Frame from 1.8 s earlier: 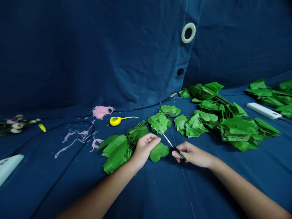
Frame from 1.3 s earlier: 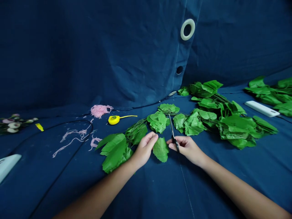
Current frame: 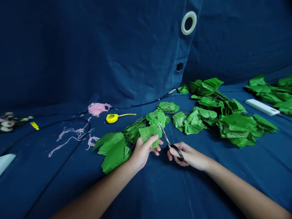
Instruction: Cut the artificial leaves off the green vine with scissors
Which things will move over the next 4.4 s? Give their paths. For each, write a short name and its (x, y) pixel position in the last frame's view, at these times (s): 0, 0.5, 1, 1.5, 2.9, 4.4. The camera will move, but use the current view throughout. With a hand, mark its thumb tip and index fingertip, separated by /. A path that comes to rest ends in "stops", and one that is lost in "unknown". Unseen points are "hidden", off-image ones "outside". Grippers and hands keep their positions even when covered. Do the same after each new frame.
left hand: (159, 136)/(159, 137) (160, 136)/(159, 138) (158, 135)/(158, 138) (159, 136)/(159, 139) (160, 137)/(161, 141) (162, 138)/(161, 145)
right hand: (170, 151)/(171, 160) (170, 153)/(171, 164) (169, 153)/(170, 163) (168, 152)/(170, 162) (167, 156)/(170, 165) (167, 153)/(169, 164)

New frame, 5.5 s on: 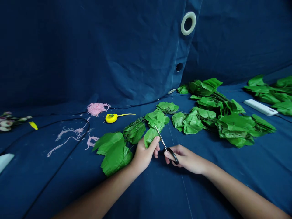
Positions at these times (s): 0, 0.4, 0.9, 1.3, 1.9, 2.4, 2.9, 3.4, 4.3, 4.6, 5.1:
left hand: (159, 137)/(158, 148) (160, 138)/(159, 146) (161, 138)/(159, 147) (160, 139)/(159, 146) (160, 139)/(159, 147) (160, 139)/(159, 147) (159, 137)/(157, 145) (159, 137)/(157, 149) (159, 138)/(153, 146) stops

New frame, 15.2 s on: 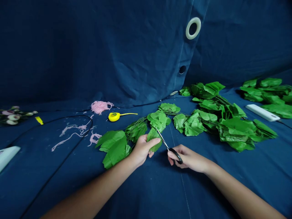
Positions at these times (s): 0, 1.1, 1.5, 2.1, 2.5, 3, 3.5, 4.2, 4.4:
left hand: (161, 139)/(156, 143) (160, 136)/(159, 134) (160, 136)/(158, 136) (159, 136)/(157, 138) stops

